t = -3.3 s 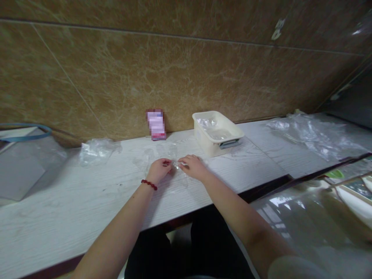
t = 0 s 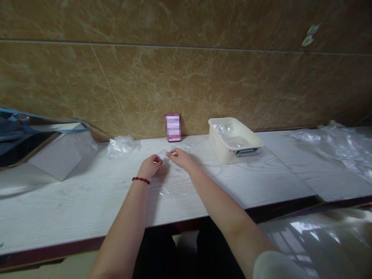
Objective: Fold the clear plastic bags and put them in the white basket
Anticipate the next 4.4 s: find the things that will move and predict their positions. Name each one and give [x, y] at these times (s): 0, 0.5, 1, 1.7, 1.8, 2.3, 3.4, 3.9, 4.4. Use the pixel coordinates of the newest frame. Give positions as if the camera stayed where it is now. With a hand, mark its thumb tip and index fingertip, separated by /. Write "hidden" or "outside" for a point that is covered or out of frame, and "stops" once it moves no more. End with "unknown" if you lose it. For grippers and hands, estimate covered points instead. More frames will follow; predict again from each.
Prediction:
left hand: [162, 161]/[161, 162] [162, 168]/[163, 160] [158, 163]/[160, 161] [160, 166]/[160, 159] [161, 169]/[160, 158] [161, 170]/[161, 169] [160, 168]/[159, 159] [158, 154]/[153, 148] [160, 163]/[159, 154]
right hand: [166, 153]/[170, 155] [172, 161]/[172, 154] [172, 162]/[168, 161] [170, 163]/[169, 164] [170, 164]/[168, 164] [172, 163]/[169, 163] [172, 163]/[172, 160] [175, 162]/[172, 161] [186, 156]/[184, 153]

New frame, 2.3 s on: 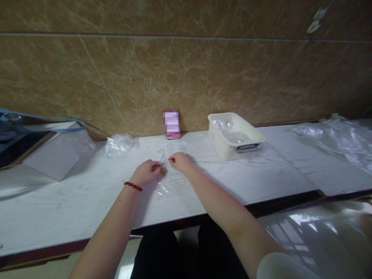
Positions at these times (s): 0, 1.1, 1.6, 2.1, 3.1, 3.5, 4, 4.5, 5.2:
clear plastic bag: [171, 170] [170, 169] [171, 167] [172, 168] [176, 166] [174, 168] [173, 163] [175, 160] [174, 158]
left hand: [160, 168]/[160, 167] [160, 165]/[158, 157] [156, 152]/[152, 146] [159, 161]/[158, 151] [158, 180]/[159, 182] [158, 186]/[158, 182] [160, 164]/[159, 167] [160, 156]/[161, 160] [164, 153]/[163, 155]
right hand: [171, 161]/[169, 161] [171, 160]/[171, 158] [174, 159]/[171, 158] [185, 153]/[183, 150] [194, 179]/[187, 167] [192, 173]/[184, 173] [190, 162]/[187, 162] [187, 155]/[189, 156] [187, 154]/[186, 149]

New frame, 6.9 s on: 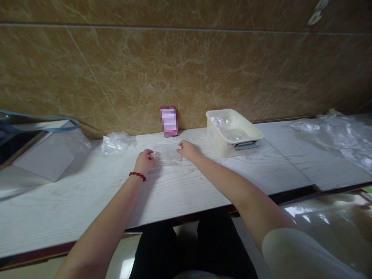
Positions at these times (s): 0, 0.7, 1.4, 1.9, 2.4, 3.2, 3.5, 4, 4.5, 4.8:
clear plastic bag: [167, 155] [164, 155] [163, 157] [165, 156] [169, 156] [170, 158] [172, 154] [171, 160] [175, 159] [175, 159]
left hand: [153, 159]/[153, 153] [150, 152]/[145, 148] [155, 157]/[158, 154] [164, 156]/[165, 149] [161, 157]/[159, 151] [168, 166]/[166, 151] [165, 156]/[169, 153] [165, 154]/[169, 154] [165, 156]/[167, 151] [160, 152]/[162, 153]
right hand: [178, 151]/[179, 146] [175, 152]/[175, 147] [163, 154]/[164, 148] [165, 157]/[165, 148] [176, 154]/[179, 145] [175, 161]/[175, 161] [174, 159]/[175, 141] [179, 156]/[179, 157] [181, 153]/[178, 150] [184, 152]/[183, 153]

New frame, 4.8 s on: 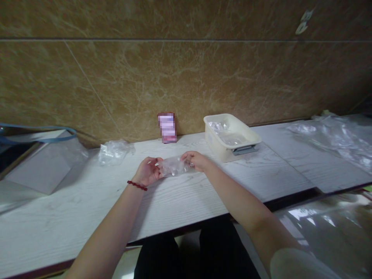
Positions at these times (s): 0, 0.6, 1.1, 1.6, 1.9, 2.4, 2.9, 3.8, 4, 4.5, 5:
clear plastic bag: [174, 166] [172, 161] [174, 159] [174, 162] [172, 161] [171, 160] [213, 122] [221, 127] [223, 126] [223, 128] [219, 128]
left hand: [159, 160]/[161, 161] [164, 161]/[164, 155] [166, 164]/[165, 156] [165, 168]/[166, 158] [164, 166]/[164, 156] [161, 165]/[163, 157] [203, 129]/[200, 119] [218, 138]/[219, 130] [216, 138]/[216, 128] [219, 134]/[219, 131] [206, 117]/[207, 117]
right hand: [183, 159]/[182, 160] [179, 162]/[180, 153] [179, 165]/[180, 152] [182, 163]/[182, 156] [184, 158]/[179, 151] [182, 160]/[180, 155] [230, 124]/[225, 114] [230, 131]/[228, 128] [235, 128]/[232, 126] [263, 115]/[258, 115] [264, 114]/[257, 114]

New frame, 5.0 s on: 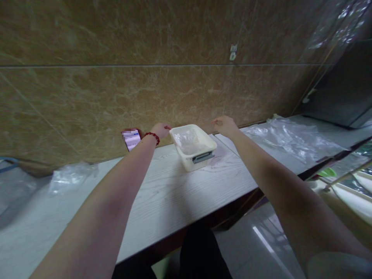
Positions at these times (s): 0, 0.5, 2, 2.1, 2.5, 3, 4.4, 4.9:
clear plastic bag: [70, 177] [70, 177] hidden [64, 185] [93, 184] [118, 181] [100, 178] [117, 142]
left hand: [167, 130]/[170, 130] [133, 162]/[137, 161] unknown
right hand: [214, 124]/[211, 124] [153, 146]/[149, 146] [133, 177]/[129, 178] [132, 177]/[129, 177] [102, 187]/[108, 165] [115, 162]/[120, 168] [115, 174]/[116, 169] [128, 126]/[127, 124]

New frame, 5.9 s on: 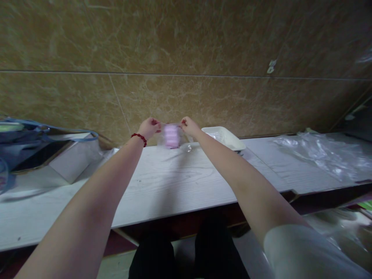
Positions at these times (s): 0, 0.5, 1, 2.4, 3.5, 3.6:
clear plastic bag: [173, 137] [173, 145] [178, 171] [174, 172] [173, 177] [172, 178]
left hand: [160, 125]/[159, 124] [160, 140]/[159, 139] [166, 193]/[166, 192] [187, 191]/[187, 178] [154, 163]/[150, 165] [156, 163]/[153, 165]
right hand: [181, 125]/[181, 124] [185, 139]/[184, 137] [191, 188]/[189, 187] [173, 151]/[173, 152] [170, 164]/[167, 166] [168, 167]/[165, 168]

